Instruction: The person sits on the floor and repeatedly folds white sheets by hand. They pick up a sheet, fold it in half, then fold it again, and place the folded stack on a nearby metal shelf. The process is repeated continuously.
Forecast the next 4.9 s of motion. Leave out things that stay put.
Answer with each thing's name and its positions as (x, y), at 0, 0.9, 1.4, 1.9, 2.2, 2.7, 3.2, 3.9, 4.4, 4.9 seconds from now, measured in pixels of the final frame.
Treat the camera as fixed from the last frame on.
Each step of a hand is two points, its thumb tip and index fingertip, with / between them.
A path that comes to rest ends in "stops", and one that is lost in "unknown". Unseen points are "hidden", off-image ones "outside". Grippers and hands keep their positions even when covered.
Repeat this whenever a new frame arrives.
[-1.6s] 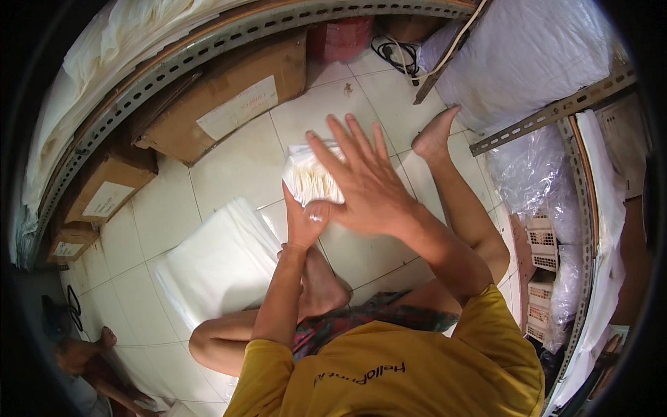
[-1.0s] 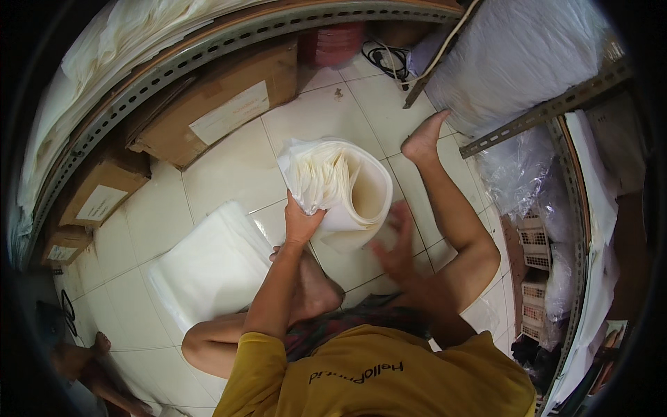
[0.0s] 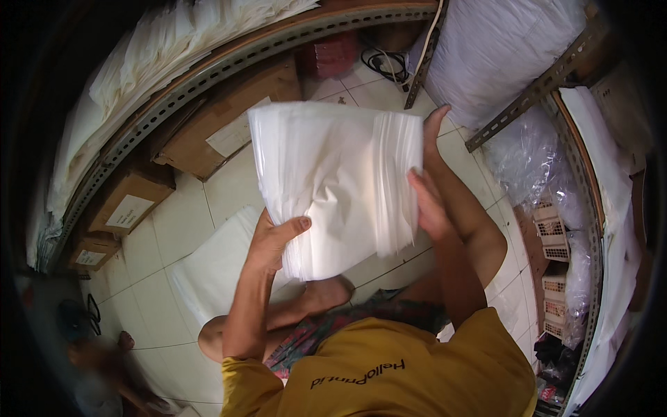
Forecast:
stack of white sheets: (339, 186) (227, 189) (315, 180) (357, 200) (403, 185) (386, 195) (333, 192) (322, 148) (330, 161) (208, 203)
left hand: (311, 218)/(306, 195) (244, 215)/(224, 180) (346, 242)/(323, 197) (414, 279)/(407, 230) (297, 209)/(299, 197) (308, 214)/(317, 205) (281, 204)/(278, 195) (269, 192)/(268, 189) (278, 194)/(276, 189) (150, 239)/(154, 234)
right hand: (411, 175)/(402, 169) (306, 161)/(304, 137) (331, 190)/(344, 162) (396, 198)/(401, 171) (423, 189)/(416, 154) (475, 166)/(456, 150) (387, 184)/(391, 170) (386, 175)/(397, 152) (374, 178)/(392, 159) (295, 175)/(302, 127)

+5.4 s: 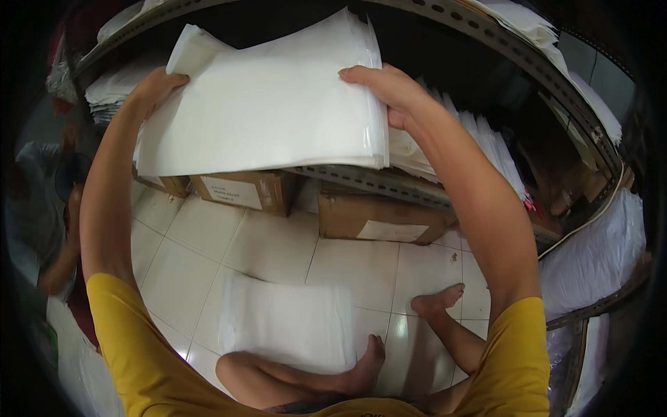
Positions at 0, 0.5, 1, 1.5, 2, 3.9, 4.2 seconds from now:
stack of white sheets: (269, 106) (306, 89) (304, 89) (313, 93) (324, 91) (275, 97) (314, 126)
left hand: (191, 78)/(187, 79) (247, 65)/(243, 59) (239, 62)/(235, 59) (281, 64)/(269, 47) (309, 79)/(297, 71) (214, 76)/(203, 66) (229, 294)/(205, 284)
right hand: (344, 75)/(351, 76) (366, 77)/(366, 83) (354, 63)/(360, 66) (388, 71)/(393, 76) (455, 77)/(460, 69) (363, 61)/(362, 59) (349, 114)/(344, 99)

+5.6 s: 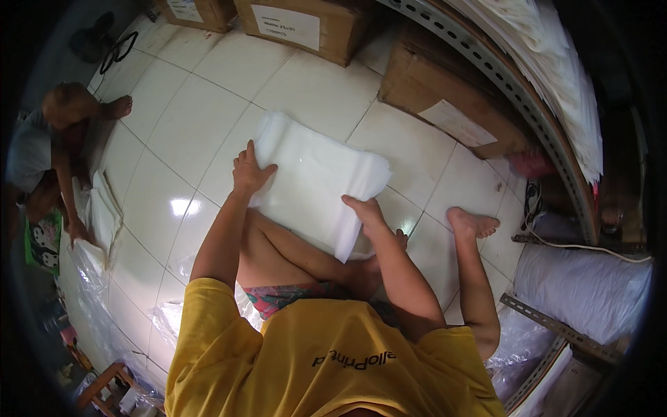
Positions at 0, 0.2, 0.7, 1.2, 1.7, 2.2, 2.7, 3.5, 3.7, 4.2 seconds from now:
stack of white sheets: (315, 182) (313, 182) (311, 183) (345, 184) (522, 208) (461, 252) (528, 248) (592, 275) (600, 255) (603, 248)
left hand: (274, 169)/(248, 142) (274, 169)/(248, 142) (274, 168)/(249, 141) (286, 161)/(264, 140) (283, 169)/(293, 161) (325, 226)/(334, 200) (442, 236)/(458, 200) (456, 192)/(425, 128) (542, 314)/(578, 237) (426, 184)/(456, 184)
right hand: (343, 198)/(350, 193) (342, 193)/(350, 185) (346, 193)/(351, 187) (403, 174)/(407, 170) (469, 254)/(464, 246) (535, 266)/(542, 251) (580, 253)/(580, 241) (644, 257)/(646, 240) unknown

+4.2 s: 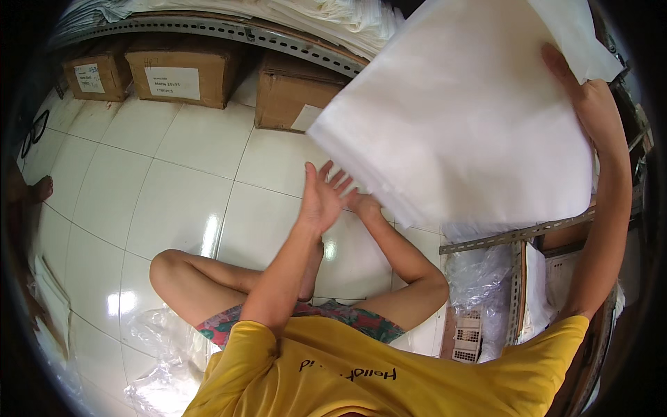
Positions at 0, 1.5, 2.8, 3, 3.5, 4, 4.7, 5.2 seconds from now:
stack of white sheets: (469, 120) (365, 239) (374, 236) stops
left hand: (309, 161)/(338, 159) (324, 232)/(311, 227) (334, 234)/(330, 238) (337, 235)/(333, 237) (335, 239)/(323, 234) (338, 240)/(322, 227) (341, 247)/(330, 236) (355, 241)/(353, 239)
right hand: (555, 67)/(552, 51) (402, 230)/(418, 223) (355, 241)/(363, 220) (349, 242)/(355, 220) (352, 246)/(359, 227) (348, 251)/(352, 229) (357, 247)/(365, 227) (351, 252)/(357, 237)

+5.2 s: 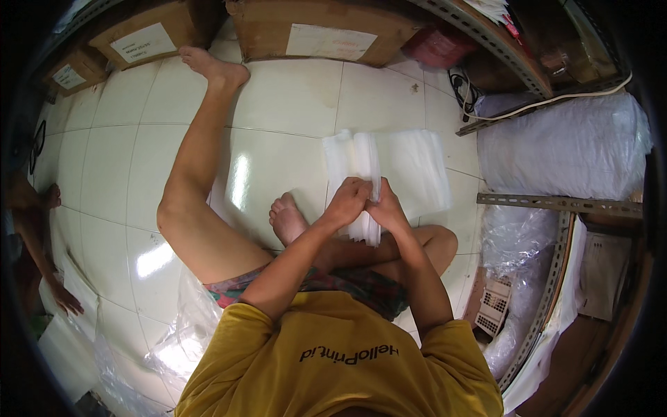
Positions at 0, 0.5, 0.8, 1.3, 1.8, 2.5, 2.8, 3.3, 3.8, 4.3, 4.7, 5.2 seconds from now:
stack of white sheets: (388, 177) (413, 175) (393, 170) (387, 172) (389, 174) (417, 178) (389, 176) (394, 173) (410, 169) (415, 178) (454, 148) (399, 191)
left hand: (365, 187)/(364, 183) (358, 184)/(338, 172) (363, 182)/(346, 172) (372, 178)/(369, 174) (355, 179)/(351, 178) (353, 182)/(324, 172) (361, 183)/(333, 178) (367, 177)/(350, 177) (392, 177)/(393, 177) (402, 187)/(399, 173) (334, 167)/(345, 162) (301, 183)/(325, 182)
right hand: (362, 198)/(371, 179) (485, 181)/(492, 169) (387, 183)/(394, 169) (362, 193)/(380, 170) (366, 190)/(377, 173) (489, 179)/(498, 167) (404, 171)/(418, 159) (355, 196)/(376, 164) (383, 185)/(398, 174) (411, 184)/(413, 171) (499, 169)/(504, 158) (494, 147)/(495, 124)

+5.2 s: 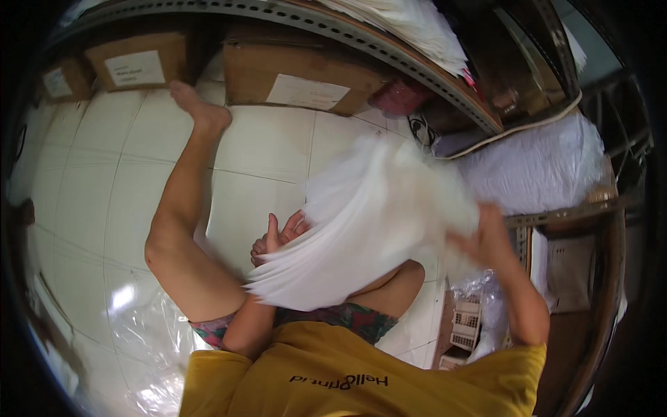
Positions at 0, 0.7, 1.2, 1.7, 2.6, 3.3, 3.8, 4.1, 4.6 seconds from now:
stack of white sheets: (370, 224) (455, 176) (371, 188) (329, 202) (353, 168) (355, 171) (354, 167) (331, 201) (346, 208)
left hand: (279, 223)/(299, 222) (343, 216)/(340, 188) (298, 183)/(297, 174) (288, 188)/(281, 188) (292, 183)/(282, 172) (294, 190)/(283, 178) (294, 175)/(285, 170) (282, 181)/(275, 179) (327, 205)/(308, 191)
right hand: (449, 178)/(449, 159) (551, 198)/(547, 156) (450, 197)/(442, 188) (375, 204)/(372, 199) (380, 206)/(396, 199) (387, 213)/(399, 202) (387, 194)/(395, 188) (384, 193)/(380, 189) (378, 203)/(376, 195)

